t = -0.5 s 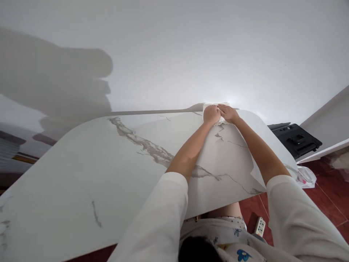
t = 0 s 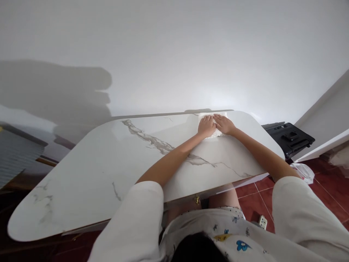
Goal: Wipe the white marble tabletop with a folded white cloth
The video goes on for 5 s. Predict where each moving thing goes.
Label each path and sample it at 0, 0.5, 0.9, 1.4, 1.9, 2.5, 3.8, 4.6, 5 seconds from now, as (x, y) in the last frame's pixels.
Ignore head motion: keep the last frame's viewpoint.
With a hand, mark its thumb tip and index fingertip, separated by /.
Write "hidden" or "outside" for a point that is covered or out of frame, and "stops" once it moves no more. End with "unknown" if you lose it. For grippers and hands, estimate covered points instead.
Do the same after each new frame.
folded white cloth: (213, 124) (221, 163) (244, 161) (233, 129) (224, 116) (224, 124) (245, 136) (233, 115) (238, 116)
left hand: (213, 122)/(214, 118) (220, 163)/(220, 146) (248, 160)/(242, 145) (234, 123)/(234, 121) (224, 111)/(225, 109) (224, 120)/(226, 117) (248, 132)/(246, 125) (236, 112)/(234, 108) (241, 112)/(239, 108)
right hand: (215, 123)/(213, 116) (225, 161)/(218, 147) (249, 159)/(241, 145) (236, 123)/(230, 119) (227, 112)/(224, 108) (227, 120)/(223, 115) (249, 131)/(243, 124) (235, 111)/(232, 108) (241, 112)/(237, 108)

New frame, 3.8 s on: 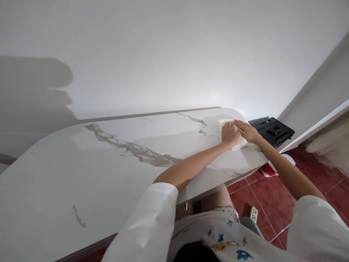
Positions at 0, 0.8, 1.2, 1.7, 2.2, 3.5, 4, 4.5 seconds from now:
folded white cloth: (233, 134) (221, 113) (225, 113) (240, 125) (253, 138) (14, 243) (25, 181) (76, 133)
left hand: (236, 129)/(234, 122) (223, 109)/(222, 106) (228, 109)/(226, 106) (245, 121)/(241, 115) (256, 137)/(252, 128) outside/(27, 198) (1, 171)/(33, 156) (66, 124)/(81, 121)
right hand: (237, 129)/(231, 122) (222, 109)/(219, 105) (228, 109)/(224, 105) (244, 121)/(239, 115) (256, 136)/(251, 128) outside/(24, 202) (7, 177)/(23, 157) (73, 126)/(80, 121)

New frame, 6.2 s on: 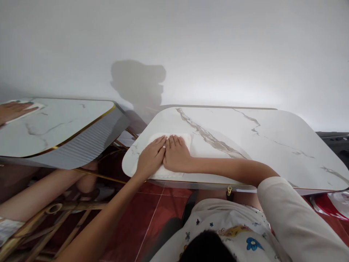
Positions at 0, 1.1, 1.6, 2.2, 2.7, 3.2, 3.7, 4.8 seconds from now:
folded white cloth: (166, 156) (185, 113) (178, 123) (156, 159) (184, 145) (192, 119) (194, 111) (190, 159)
left hand: (164, 147)/(169, 137) (182, 106)/(186, 104) (176, 115)/(179, 112) (157, 151)/(164, 141) (182, 136)/(185, 129) (188, 112)/(192, 109) (191, 105)/(194, 103) (185, 152)/(190, 141)
right hand: (164, 154)/(168, 138) (183, 108)/(186, 103) (175, 119)/(179, 111) (154, 159)/(161, 141) (182, 143)/(184, 130) (190, 114)/(191, 109) (193, 107)/(195, 104) (187, 157)/(188, 143)

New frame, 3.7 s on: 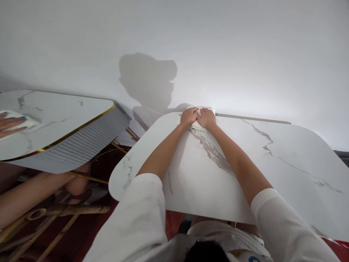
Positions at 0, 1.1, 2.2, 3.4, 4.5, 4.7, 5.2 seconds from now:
folded white cloth: (198, 118) (191, 179) (211, 119) (204, 142) (217, 156) (217, 141) (218, 120)
left hand: (196, 112)/(200, 109) (187, 171)/(192, 156) (208, 113)/(212, 111) (201, 135)/(206, 130) (214, 149)/(217, 141) (216, 135)/(219, 129) (216, 115)/(219, 114)
right hand: (198, 114)/(200, 110) (188, 178)/(190, 159) (210, 115)/(212, 113) (203, 139)/(207, 129) (218, 154)/(218, 141) (219, 138)/(219, 128) (219, 116)/(218, 116)

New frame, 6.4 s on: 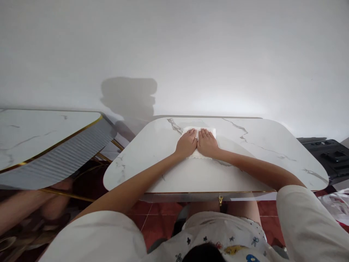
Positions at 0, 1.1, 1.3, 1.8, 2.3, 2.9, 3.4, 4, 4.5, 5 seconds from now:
folded white cloth: (198, 143) (216, 141) (217, 133) (217, 121) (218, 122) (216, 144) (225, 173) (226, 134) (222, 121) (223, 124)
left hand: (195, 137)/(197, 131) (214, 136)/(216, 130) (215, 129)/(216, 124) (215, 116)/(218, 119) (216, 119)/(219, 119) (214, 139)/(216, 132) (221, 170)/(225, 154) (224, 130)/(226, 125) (221, 117)/(224, 117) (222, 121)/(224, 118)
right hand: (198, 140)/(200, 131) (217, 139)/(215, 130) (218, 131)/(216, 123) (218, 117)/(217, 119) (219, 119)/(218, 115) (216, 142)/(216, 133) (225, 171)/(221, 154) (227, 131)/(224, 125) (224, 117)/(222, 116) (224, 121)/(223, 116)

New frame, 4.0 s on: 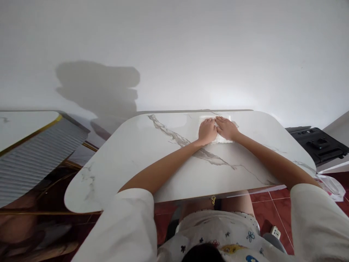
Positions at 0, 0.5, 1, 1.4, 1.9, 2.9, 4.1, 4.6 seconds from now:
folded white cloth: (216, 130) (211, 116) (212, 119) (211, 142) (232, 172) (220, 116) (228, 163) (252, 164)
left hand: (213, 125)/(216, 120) (210, 111)/(213, 111) (211, 116)/(214, 112) (211, 139)/(211, 130) (233, 168)/(232, 152) (220, 111)/(223, 113) (228, 157)/(230, 143) (252, 159)/(250, 145)
right hand: (217, 127)/(214, 120) (213, 111)/(211, 109) (213, 116)/(213, 110) (213, 139)/(211, 129) (236, 167)/(230, 151) (226, 110)/(223, 111) (233, 157)/(229, 144) (255, 157)/(250, 145)

